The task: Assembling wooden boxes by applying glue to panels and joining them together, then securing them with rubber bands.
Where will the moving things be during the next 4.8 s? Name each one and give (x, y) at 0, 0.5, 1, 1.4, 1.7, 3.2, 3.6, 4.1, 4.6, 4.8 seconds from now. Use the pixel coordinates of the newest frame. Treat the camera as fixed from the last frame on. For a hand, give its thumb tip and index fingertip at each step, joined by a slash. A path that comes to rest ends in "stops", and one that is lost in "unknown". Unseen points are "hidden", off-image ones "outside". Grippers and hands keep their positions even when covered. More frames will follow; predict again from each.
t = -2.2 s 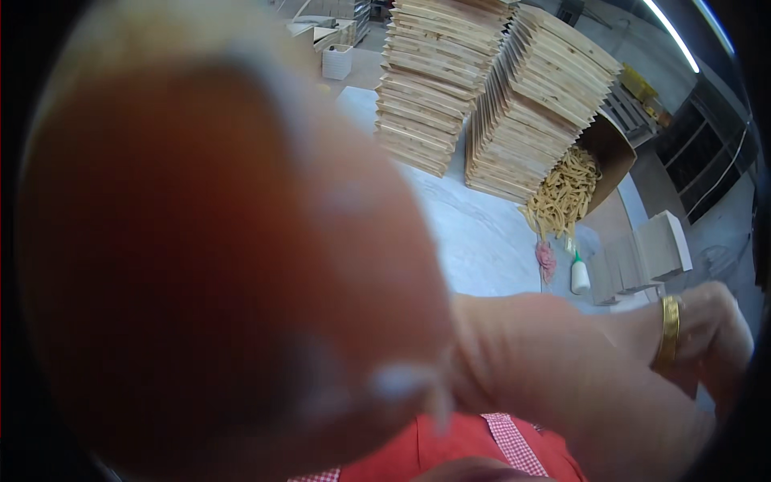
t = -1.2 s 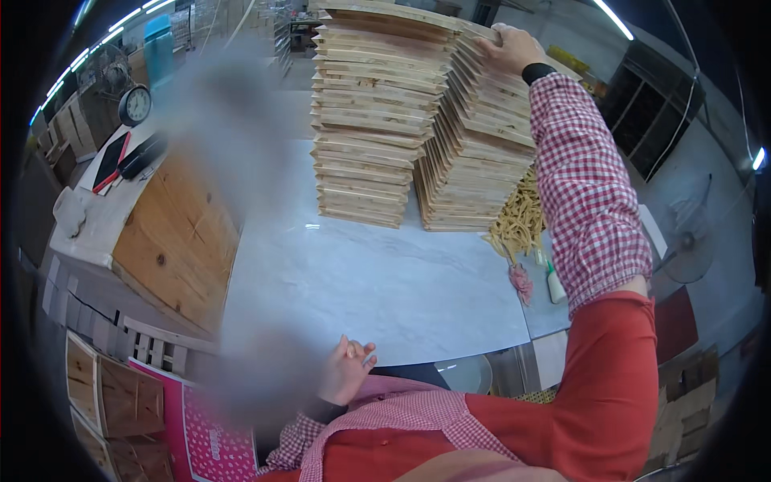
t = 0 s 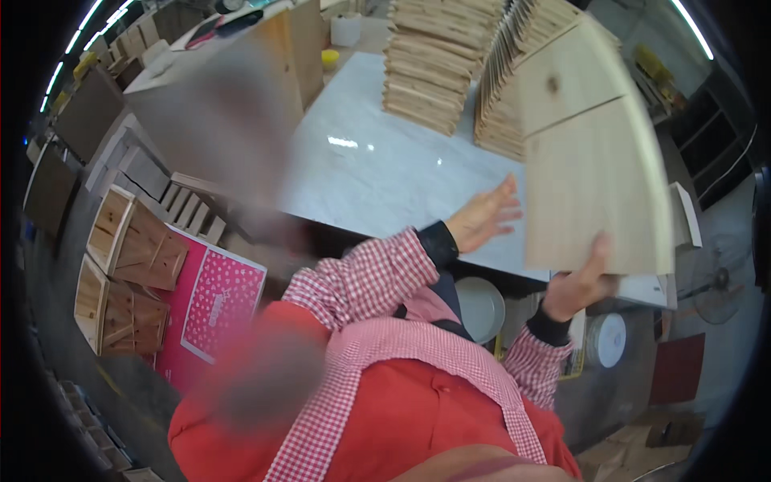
white glue bottle with green nozzle: (589, 247) (589, 247) (589, 247) (589, 247) (589, 247) (507, 181) (503, 177) (537, 210) (480, 170) (488, 178)
grooved wooden panel with one large knot: (593, 163) (437, 206) (444, 221) (415, 224) (405, 225) stops
left hand: (507, 185)/(519, 196) (423, 197)/(409, 205) (391, 222)/(378, 211) (373, 265)/(373, 264) (367, 257)/(364, 257) (373, 265)/(369, 263) stops
right hand: (605, 233)/(609, 225) (481, 295)/(476, 297) (490, 185)/(499, 177) (457, 178)/(468, 173) (510, 200)/(520, 193) (514, 175)/(518, 185) (504, 175)/(519, 175) (533, 208)/(550, 201) (479, 168)/(496, 164) (489, 180)/(505, 171)

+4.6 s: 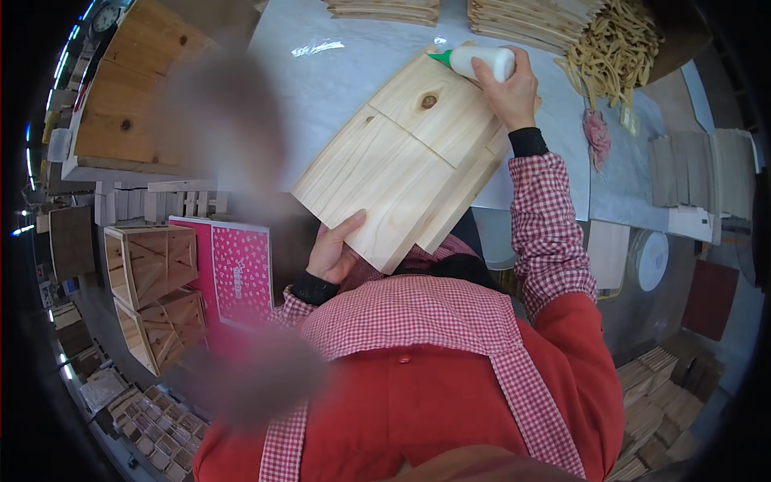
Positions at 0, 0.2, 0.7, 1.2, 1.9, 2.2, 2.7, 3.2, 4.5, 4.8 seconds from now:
white glue bottle with green nozzle: (478, 63) (492, 74) (510, 119) (422, 128) (557, 172) (567, 135) (542, 157) (467, 251) (613, 227) (574, 165)
grooved wooden panel with one large knot: (398, 157) (395, 158) (388, 160) (384, 170) (401, 160) (404, 157) (400, 156) (385, 136) hidden hidden
left hand: (360, 216)/(358, 201) (360, 215)/(358, 199) (360, 211)/(360, 195) (360, 209)/(363, 196) (348, 200)/(354, 184) (344, 198)/(350, 185) (344, 192)/(350, 177) (342, 171)/(350, 156) unknown
right hand: (477, 62)/(503, 51) (494, 77)/(517, 62) (512, 119)/(533, 106) (427, 129)/(450, 102) (564, 172)/(573, 166) (577, 132)/(578, 135) (554, 149)/(558, 147) (484, 236)/(499, 212) (615, 234)/(613, 212) (589, 176)/(587, 167)

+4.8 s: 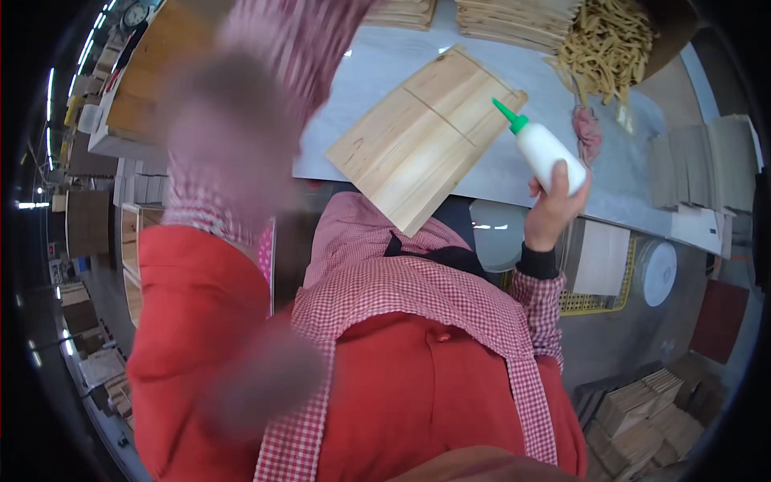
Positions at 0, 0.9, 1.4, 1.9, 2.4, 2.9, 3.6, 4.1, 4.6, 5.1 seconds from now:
white glue bottle with green nozzle: (547, 153) (489, 140) (564, 154) (573, 118) (530, 165) (489, 207) (485, 160) (532, 132) (538, 138) (534, 119)
plain grooved wooden panel: (424, 139) (419, 143) (423, 135) (421, 133) (422, 126) (413, 122) (283, 122) (271, 118) stops
right hand: (567, 167)/(570, 161) (487, 142)/(510, 127) (574, 156)/(577, 159) (583, 116)/(587, 125) (544, 164)/(548, 163) (494, 211)/(509, 199) (514, 174)/(517, 154) (562, 143)/(552, 132) (566, 149)/(560, 143) (561, 127)/(555, 123)

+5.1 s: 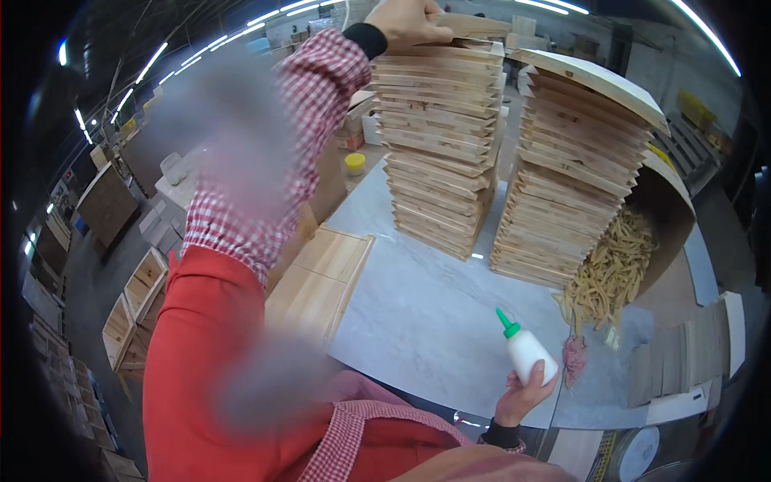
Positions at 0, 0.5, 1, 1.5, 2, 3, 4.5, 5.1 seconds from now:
white glue bottle with green nozzle: (528, 354) (541, 343) (550, 356) (555, 368) (519, 305) (501, 302) (515, 390) (566, 344)
striped grooved wooden panel: (448, 24) (453, 32) (267, 77) (429, 357) (435, 368) (426, 367) (431, 362) (433, 358)
grooved wooden panel with several knots: (449, 45) (450, 46) hidden hidden hidden hidden hidden (478, 392)
left hand: (456, 36)/(444, 27) (423, 52)/(428, 21) (231, 66)/(231, 55) (372, 373)/(377, 360) (379, 399)/(389, 402) (386, 399)/(390, 394) (392, 390)/(401, 385) (376, 385)/(391, 375)
right hand: (546, 363)/(545, 357) (560, 354)/(558, 344) (567, 370)/(571, 344) (572, 382)/(570, 361) (530, 304)/(535, 302) (503, 301)/(522, 293) (519, 391)/(536, 381) (578, 346)/(580, 346)

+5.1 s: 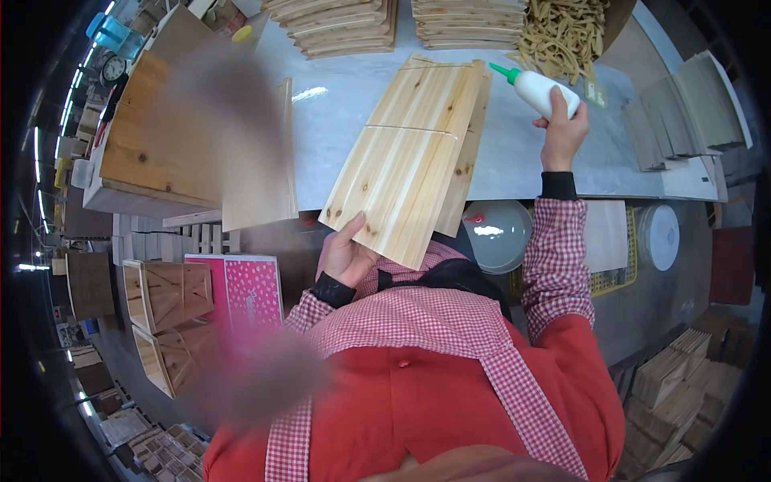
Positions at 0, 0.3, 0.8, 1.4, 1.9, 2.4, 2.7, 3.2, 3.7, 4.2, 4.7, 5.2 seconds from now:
white glue bottle with green nozzle: (542, 93) (538, 87) (524, 162) (488, 222) (513, 162) (532, 119) (466, 66) (486, 62) (456, 99) (471, 117) (553, 134) (540, 70)
striped grooved wooden panel: (404, 159) (406, 159) (396, 155) (370, 154) (152, 1) hidden hidden hidden hidden hidden hidden hidden
grooved wooden panel with several knots: (466, 163) (466, 163) (466, 163) (466, 163) (466, 163) (466, 163) (466, 163) (418, 140) (413, 145) (413, 146) (421, 140) (425, 134)
left hand: (360, 218)/(372, 202) (360, 218)/(372, 202) (359, 204)/(369, 186) (341, 183)/(344, 163) (136, 107)/(148, 78) unknown
right hand: (556, 90)/(559, 94) (549, 81)/(553, 84) (540, 155)/(542, 145) (502, 213)/(509, 188) (541, 165)/(537, 141) (546, 120)/(552, 117) (468, 64)/(487, 57) (488, 60)/(502, 48) (460, 96)/(475, 83) (476, 117)/(489, 99) (562, 132)/(565, 130) (550, 66)/(554, 71)

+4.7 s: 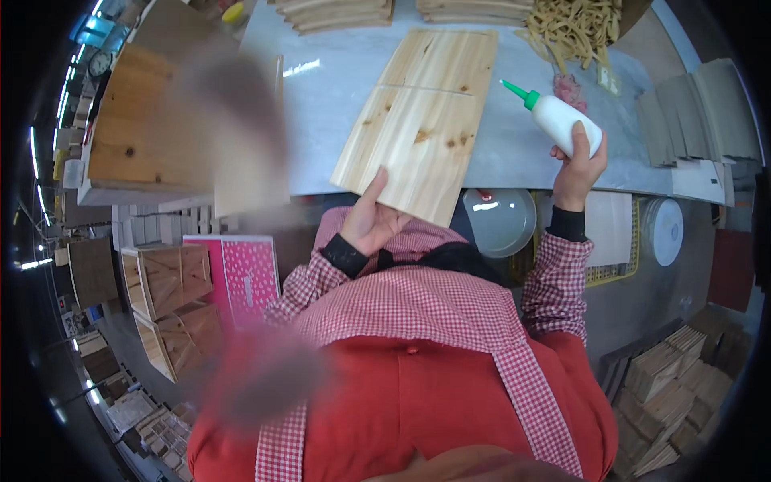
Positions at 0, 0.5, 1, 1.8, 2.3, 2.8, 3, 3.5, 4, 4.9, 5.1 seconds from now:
white glue bottle with green nozzle: (563, 123) (552, 52) (542, 126) (555, 196) (622, 106) (624, 116) stops
grooved wooden panel with one large knot: hidden hidden hidden hidden hidden hidden hidden hidden (553, 27) (419, 131) (419, 132)
grooved wooden panel with several knots: (419, 123) (421, 118) (415, 120) (412, 105) (368, 104) (312, 117) (276, 117) (241, 140) (263, 143) (308, 121) (325, 122)
left hand: (381, 171)/(406, 169) (380, 173)/(402, 165) (378, 168)/(399, 158) (380, 153)/(399, 139) (326, 180)/(350, 163) (299, 208)/(309, 193) (282, 213)/(294, 187) (241, 244)/(251, 204) (240, 243)/(248, 202) (326, 189)/(315, 165) (344, 194)/(332, 170)
right hand: (573, 122)/(576, 119) (563, 49)/(566, 55) (556, 117)/(560, 113) (575, 197)/(586, 180) (614, 105)/(631, 107) (602, 55)/(607, 48) unknown

